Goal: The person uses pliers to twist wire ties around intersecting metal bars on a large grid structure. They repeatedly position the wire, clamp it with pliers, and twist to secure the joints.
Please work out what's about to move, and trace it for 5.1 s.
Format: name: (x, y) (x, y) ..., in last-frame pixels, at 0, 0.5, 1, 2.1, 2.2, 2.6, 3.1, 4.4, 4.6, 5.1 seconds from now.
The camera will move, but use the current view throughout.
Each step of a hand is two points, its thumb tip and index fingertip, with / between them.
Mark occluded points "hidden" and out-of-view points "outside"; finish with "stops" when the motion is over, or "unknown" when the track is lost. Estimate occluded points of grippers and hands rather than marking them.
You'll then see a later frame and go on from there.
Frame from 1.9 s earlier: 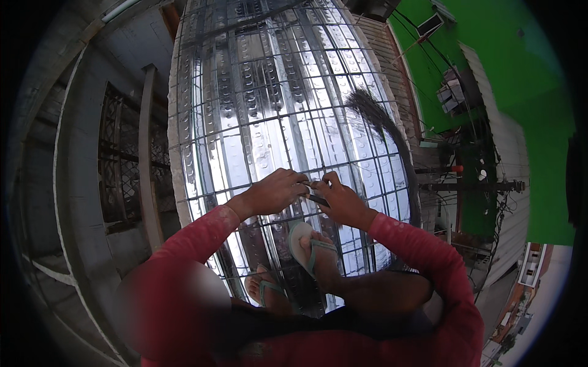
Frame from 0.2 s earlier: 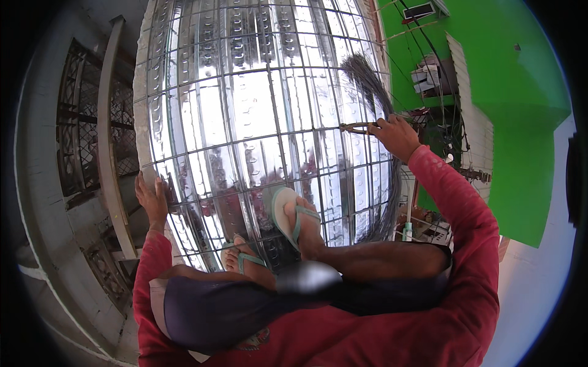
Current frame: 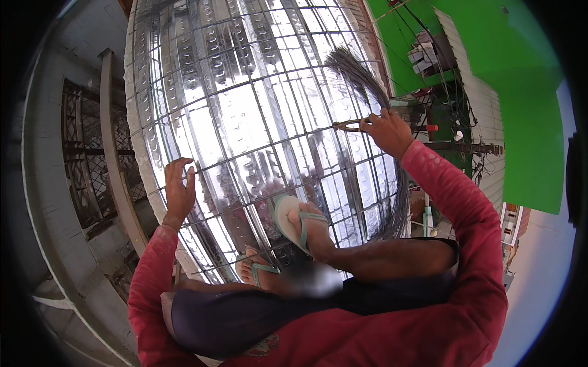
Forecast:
metal pliers with black and yellow handles: (355, 126) (355, 130) (362, 132) (360, 133) (361, 132) (356, 124) (360, 132) (326, 148) (317, 153) (299, 159)
left hand: (191, 169)/(190, 162) (324, 108)/(313, 112) (336, 115)/(325, 114) (336, 110)/(329, 112) (336, 109)/(327, 111) (338, 108)/(330, 110) (334, 108)/(325, 106) (308, 132)/(317, 136) (256, 116)/(264, 120) (152, 108)/(161, 107)
right hand: (374, 129)/(368, 126) (373, 140)/(365, 135) (379, 142)/(375, 137) (374, 147)/(385, 138) (387, 146)/(384, 126) (374, 133)/(378, 122) (381, 148)/(383, 129) (349, 169)/(325, 159) (333, 183)/(307, 165) (312, 178)/(309, 165)

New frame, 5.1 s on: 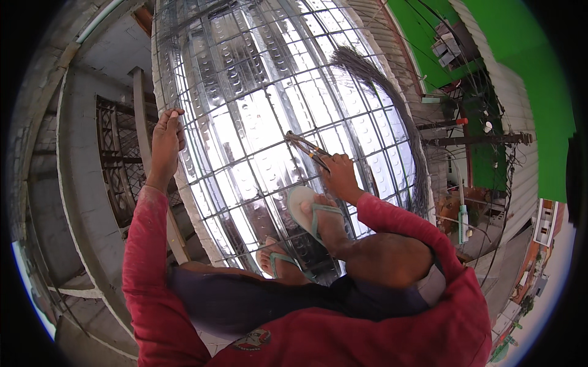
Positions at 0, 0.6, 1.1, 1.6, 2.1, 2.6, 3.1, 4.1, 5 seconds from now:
metal pliers with black and yellow handles: (312, 152) (302, 164) stops
bundle of dark tie wires: (412, 131) (410, 125) (421, 130) (337, 146) (333, 155) stops
thin wire tie: hidden hidden hidden hidden (342, 142) (358, 136) (355, 130) (349, 131) (352, 124)
left hand: (175, 114)/(183, 113) (180, 156)/(186, 155) (187, 157)/(193, 156) (207, 108)/(222, 108) (333, 149)/(336, 157) (348, 143)/(349, 144) (341, 129)/(340, 132) (329, 131)/(331, 134) (343, 133)/(341, 131)
right hand: (326, 170)/(322, 157) (404, 137)/(419, 124) (420, 139)/(425, 133) (352, 163)/(352, 154) (352, 140)/(348, 143) (367, 127)/(373, 141) (368, 134)/(373, 143) (371, 122)/(364, 126) (390, 120)/(389, 118)

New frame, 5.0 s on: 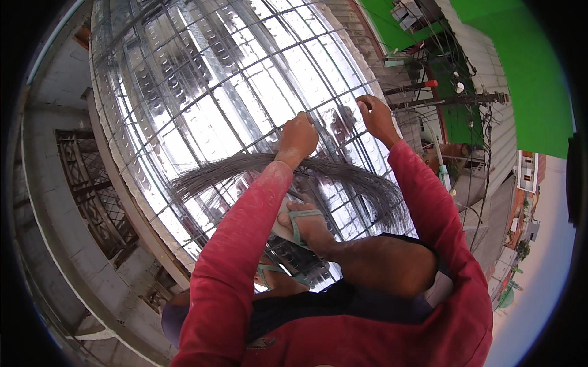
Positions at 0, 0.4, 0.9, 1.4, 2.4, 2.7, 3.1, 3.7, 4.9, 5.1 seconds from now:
bundle of dark tie wires: (303, 164) (303, 164) (303, 164) (303, 164) (303, 164) (303, 164) (303, 164) (303, 164) (276, 158) (277, 149)
thin wire tie: (317, 113) (326, 112) (331, 121) (337, 112) (336, 98) (338, 95) (354, 87) (337, 94) hidden hidden
left hand: (309, 126)/(306, 122) (323, 122)/(316, 120) (330, 128)/(332, 131) (335, 122)/(337, 123) (333, 110)/(334, 114) (328, 95)/(327, 98) (348, 85)/(346, 84) (196, 113)/(197, 109) (240, 163)/(248, 149) (235, 151)/(242, 144)
right hand: (361, 102)/(359, 99) (345, 121)/(347, 87) (347, 118)/(351, 86) (347, 95)/(351, 83) (340, 92)/(343, 89) (343, 103)/(344, 100) (339, 111)/(332, 103) (339, 98)/(346, 93) (292, 190)/(287, 174) (291, 194)/(290, 176)

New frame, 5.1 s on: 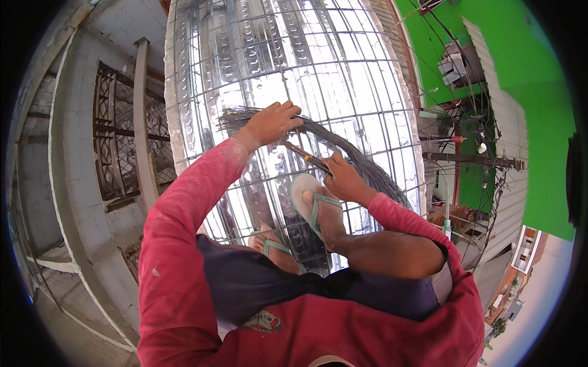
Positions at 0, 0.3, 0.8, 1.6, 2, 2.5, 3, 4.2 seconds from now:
metal pliers with black and yellow handles: (308, 158) (369, 163) (449, 129) (409, 127) (407, 116) (403, 120) (405, 114) (407, 119)
bundle of dark tie wires: (326, 136) (328, 134) (336, 138) (344, 144) stops
left hand: (289, 126)/(297, 122) (282, 138)/(292, 130) (310, 133)/(312, 128) (371, 123)/(381, 109) (371, 122)/(382, 110) unknown
right hand: (323, 181)/(327, 165) (374, 189)/(371, 186) (454, 149)/(453, 135) (418, 151)/(416, 144) (427, 134)/(418, 126) (413, 145)/(415, 125) (423, 128)/(417, 119) (426, 138)/(424, 120)

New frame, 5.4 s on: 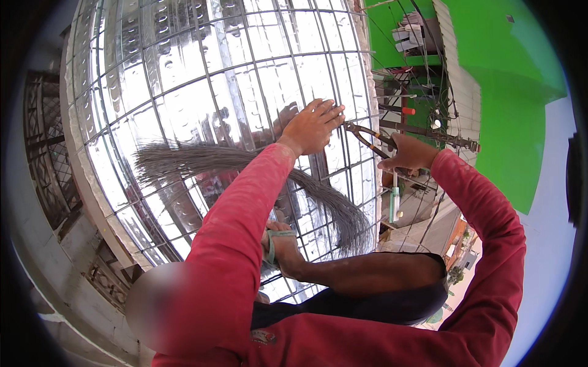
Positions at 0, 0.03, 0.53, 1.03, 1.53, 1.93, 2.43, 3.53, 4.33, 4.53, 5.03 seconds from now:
metal pliers with black and yellow handles: (372, 140) (373, 141) (371, 141) (374, 123) (374, 156) (329, 164) (300, 170) (320, 164) (319, 140) stops
bundle of dark tie wires: (295, 174) (295, 174) (295, 174) (295, 174) (295, 174) (295, 174) (277, 160) (280, 164) (302, 181) stops
left hand: (330, 134)/(343, 116) (330, 134)/(343, 116) (329, 131)/(342, 112) (325, 128)/(340, 113) (327, 115)/(328, 122) (293, 146)/(297, 152) (262, 152)/(265, 164) (242, 127)/(253, 128) (132, 148)/(140, 157) (144, 155)/(149, 167) (154, 156)/(156, 164)
right hand: (383, 158)/(392, 151) (385, 159)/(393, 144) (381, 141)/(385, 157) (384, 135)/(388, 116) (380, 172)/(376, 160) (335, 181)/(332, 166) (312, 188)/(308, 181) (300, 176)/(291, 175) (351, 126)/(351, 128) (351, 128)/(349, 131) (354, 130)/(353, 130)

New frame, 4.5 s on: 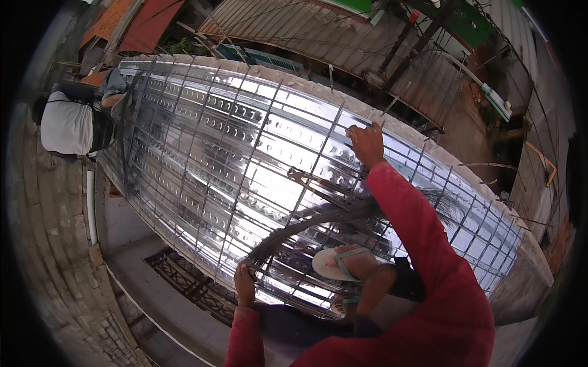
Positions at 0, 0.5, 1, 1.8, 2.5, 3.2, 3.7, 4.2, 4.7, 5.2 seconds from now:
thin wire tie: hidden hidden hidden (294, 236) (321, 214) (336, 187) (342, 142) (338, 125) (339, 125) (334, 114)
left hand: (244, 265)/(251, 268) (250, 262)/(256, 264) (238, 249)/(248, 251) (270, 232)/(282, 227) (300, 203)/(311, 201) (317, 178)/(329, 174) (324, 137)/(326, 133) (331, 116)/(323, 114) (334, 123)/(331, 115) (329, 128)/(324, 117)
right hand: (348, 134)/(353, 134) (349, 134)/(351, 132) (348, 133)/(351, 132) (306, 252)/(299, 231) (332, 221)/(329, 218) (345, 199)/(340, 187) (361, 153)/(360, 150) (347, 143)/(345, 132) (341, 131)/(345, 132) (343, 111)/(345, 111)

